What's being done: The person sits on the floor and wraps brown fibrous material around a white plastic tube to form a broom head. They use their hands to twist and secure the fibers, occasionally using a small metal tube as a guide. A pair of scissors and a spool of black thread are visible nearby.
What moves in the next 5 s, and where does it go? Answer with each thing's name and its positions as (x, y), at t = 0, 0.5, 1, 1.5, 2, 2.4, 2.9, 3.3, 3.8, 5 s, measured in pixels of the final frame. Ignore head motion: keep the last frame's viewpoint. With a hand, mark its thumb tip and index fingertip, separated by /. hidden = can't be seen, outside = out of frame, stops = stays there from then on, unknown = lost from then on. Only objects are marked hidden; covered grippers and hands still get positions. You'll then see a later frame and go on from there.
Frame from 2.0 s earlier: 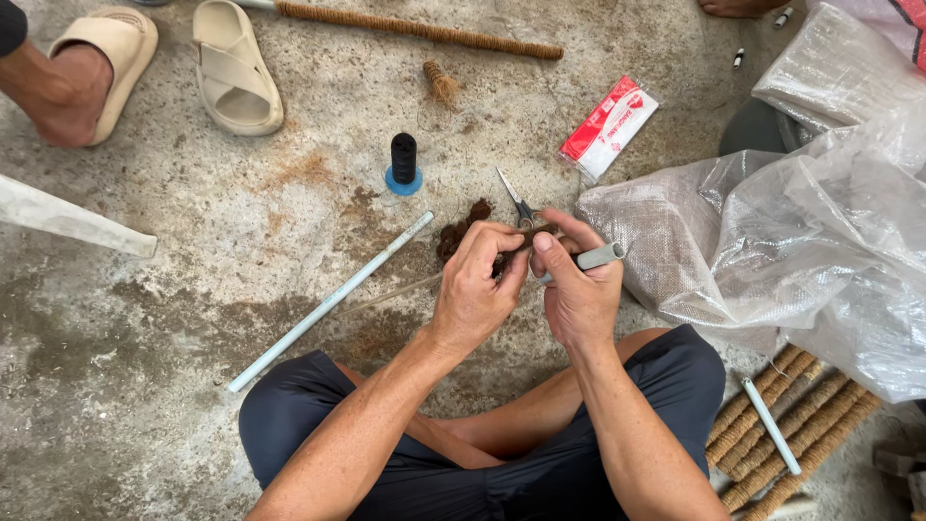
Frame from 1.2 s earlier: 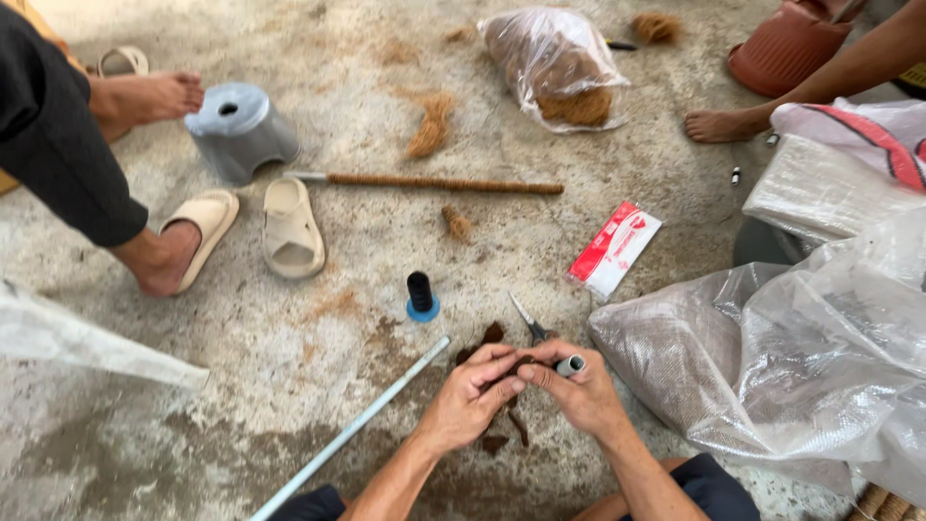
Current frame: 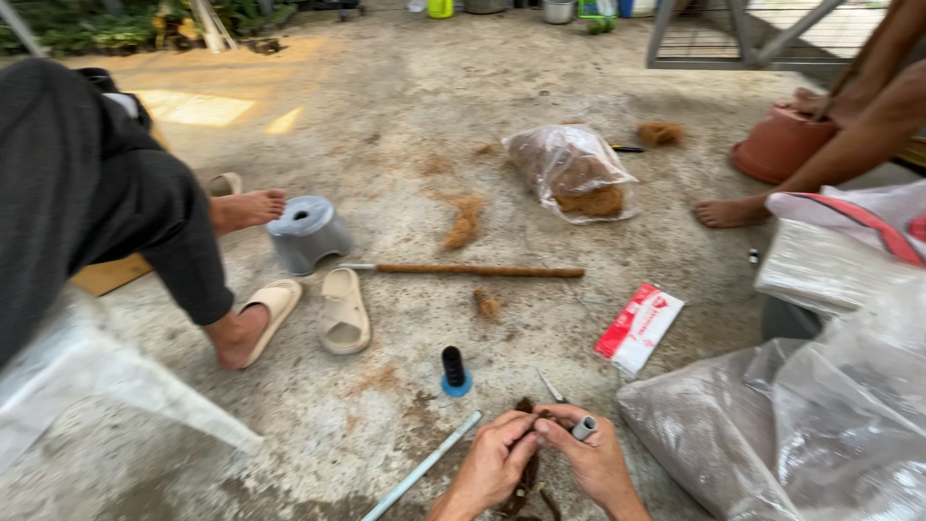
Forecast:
short gray tube: (582, 430) (568, 432) (586, 432) (580, 424) (578, 426) (580, 420) (593, 408) (608, 425) (615, 406) (533, 484)
thin stick wrapped with brown fiber: (517, 439) (506, 447) (504, 449) (500, 436) (506, 439) (501, 433) (495, 432) (490, 433) (492, 438) (458, 432)
left hand: (536, 437)/(540, 418) (526, 436)/(533, 415) (530, 434)/(534, 410) (531, 427)/(533, 405) (532, 437)/(540, 410) (535, 433)/(541, 414) (530, 419)/(537, 400) (520, 412)/(529, 399) (526, 418)/(538, 414) (515, 411)/(512, 391)
right hand: (548, 425)/(539, 413) (535, 428)/(529, 417) (549, 427)/(544, 410) (542, 424)/(535, 399) (533, 427)/(531, 401) (536, 426)/(531, 402) (555, 412)/(551, 403) (576, 408)/(581, 436) (582, 389)/(595, 423) (533, 482)/(534, 471)

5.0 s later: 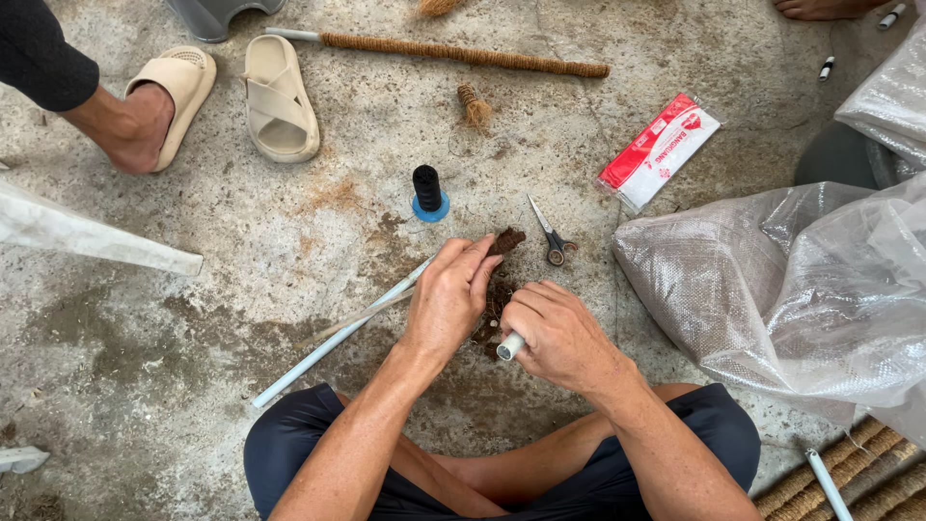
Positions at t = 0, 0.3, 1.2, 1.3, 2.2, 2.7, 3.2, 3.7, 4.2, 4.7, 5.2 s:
short gray tube: (512, 344) (522, 354) (575, 257) (569, 265) (498, 341) (571, 280) (560, 263) (555, 271) (562, 291) (560, 312) (592, 281)
thin stick wrapped with brown fiber: (427, 287) (421, 291) (473, 301) (464, 291) (406, 292) (423, 302) (450, 296) (451, 297) (451, 299) (451, 306) (458, 311)
left hand: (496, 263)/(494, 240) (498, 283)/(506, 263) (521, 285)/(528, 266) (508, 277)/(501, 250) (488, 268)/(482, 265) (522, 324)/(513, 315) (500, 275)/(498, 256) (495, 269)/(484, 255) (493, 269)/(486, 263) (488, 267)/(484, 260) (484, 278)/(488, 272)
right hand: (512, 341)/(514, 333) (524, 332)/(529, 333) (541, 268)/(561, 279) (534, 269)/(550, 284) (504, 330)/(508, 328) (536, 282)/(564, 288) (527, 272)/(551, 287) (519, 275)/(546, 294) (520, 290)/(551, 307) (519, 303)/(555, 317) (544, 284)/(575, 300)

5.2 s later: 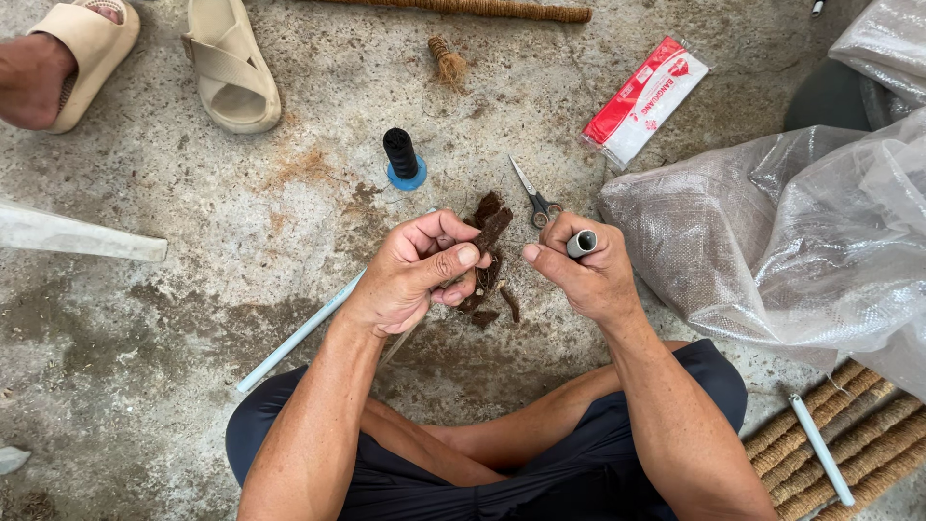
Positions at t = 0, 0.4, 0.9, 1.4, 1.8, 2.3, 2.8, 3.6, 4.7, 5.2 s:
short gray tube: (582, 245) (584, 250) (557, 269) (570, 276) (592, 243) (571, 230) (564, 242) (574, 228) (569, 220) (567, 221)
thin stick wrapped with brown fiber: (441, 287) (439, 276) (440, 269) (446, 270) (455, 267) (471, 260) (476, 266) (484, 259) stops
small strip of brown fiber: (511, 304) (511, 304) (511, 304) (511, 304) (511, 304) (511, 304) (529, 313) (563, 330) hidden hidden
left hand: (467, 249)/(471, 241) (469, 236)/(477, 231) (475, 236)/(474, 226) (477, 236)/(487, 210) (501, 249)/(512, 227) (504, 250)/(495, 212) (507, 317)/(524, 304) (544, 331)/(556, 328) (504, 254)/(496, 254) (501, 252)/(495, 249)
right hand: (531, 251)/(564, 266) (531, 252)/(567, 269) (516, 260)/(552, 276) (516, 257)/(554, 279) (534, 236)/(552, 235) (520, 226)/(520, 218) (510, 239)/(512, 230) (522, 233)/(520, 224) (522, 223)/(520, 220) (520, 224)/(518, 222)

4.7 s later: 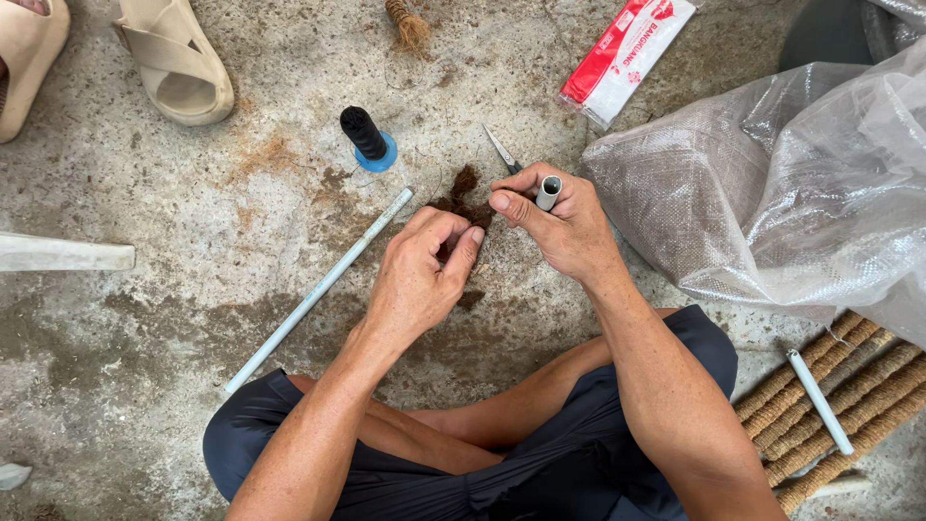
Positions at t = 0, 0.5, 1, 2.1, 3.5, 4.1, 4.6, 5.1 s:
short gray tube: (548, 192) (546, 194) (543, 192) (540, 202) (529, 209) (533, 207) (536, 203) (563, 223)
thin stick wrapped with brown fiber: (456, 239) (457, 236) (457, 237) (452, 242) (450, 246) (455, 243) (453, 241) (430, 249)
left hand: (479, 235)/(471, 235) (476, 232)/(470, 229) (471, 230)/(469, 229) (479, 228)/(478, 205) (485, 228)/(474, 186) (492, 230)/(486, 183) (491, 218)/(494, 185) (477, 210)/(480, 184)
right hand: (497, 200)/(495, 195) (494, 201)/(494, 197) (492, 199)/(492, 196) (490, 204)/(487, 198) (484, 213)/(493, 198) (488, 209)/(499, 198) (490, 206)/(499, 195) (505, 220)/(531, 232)

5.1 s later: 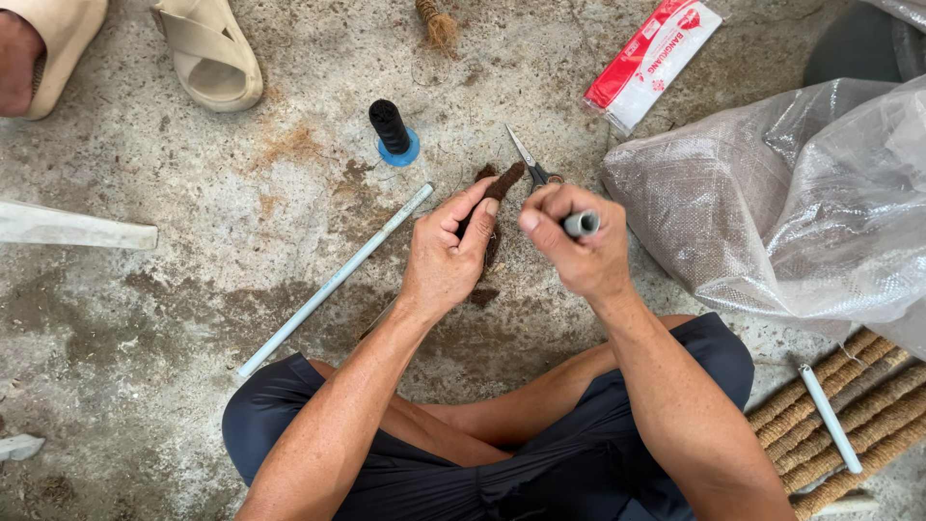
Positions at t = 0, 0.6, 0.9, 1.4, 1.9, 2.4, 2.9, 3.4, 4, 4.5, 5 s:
short gray tube: (580, 224) (540, 281) (540, 254) (567, 223) (572, 196) (509, 261) (541, 243) (555, 224) (549, 224) (545, 227) (514, 265)
thin stick wrapped with brown fiber: (446, 246) (416, 256) (391, 262) (388, 262) (406, 265) (374, 270) (359, 263) (386, 268) (418, 253) (414, 260) (390, 272)
left hand: (494, 210)/(498, 184) (490, 212)/(484, 201) (491, 233)/(486, 224) (503, 266)/(504, 257) (516, 259)/(510, 248) (483, 220)/(477, 212) (484, 269)/(485, 264) (501, 297)/(505, 287) (491, 217)/(494, 211) (490, 226)/(491, 218) (484, 214)/(482, 203)
right hand: (523, 219)/(548, 232) (505, 251)/(538, 267) (519, 253)/(533, 244) (531, 228)/(557, 223) (535, 221)/(559, 219) (500, 265)/(511, 251) (520, 262)/(531, 250) (531, 268)/(549, 250) (513, 227)/(521, 236) (509, 227)/(525, 233) (485, 259)/(512, 255)

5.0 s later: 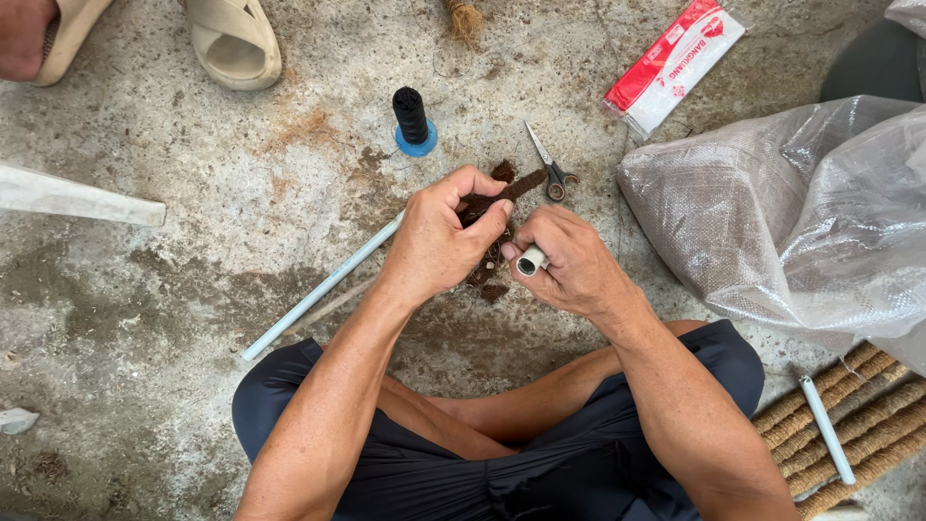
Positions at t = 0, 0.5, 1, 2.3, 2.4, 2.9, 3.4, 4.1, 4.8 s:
short gray tube: (531, 260) (512, 279) (543, 271) (567, 213) (561, 222) (508, 282) (558, 257) (602, 235) (593, 201)
thin stick wrapped with brown fiber: (405, 262) (396, 255) (392, 251) (415, 255) (411, 255) (394, 245) (399, 248) (436, 230) (449, 253)
left hand: (503, 208)/(501, 198) (500, 208)/(496, 189) (508, 247)/(502, 245) (517, 209)/(510, 196) (511, 207)/(507, 192) (485, 189)/(477, 180) (498, 250)/(502, 255) (508, 199)/(499, 198) (524, 217)/(513, 209)
right hand: (501, 254)/(529, 251) (522, 276)/(521, 262) (536, 254)/(545, 251) (530, 215)/(544, 228) (517, 224)/(536, 235) (501, 281)/(510, 270) (527, 237)/(552, 246) (545, 216)/(577, 238) (548, 198)/(543, 171)

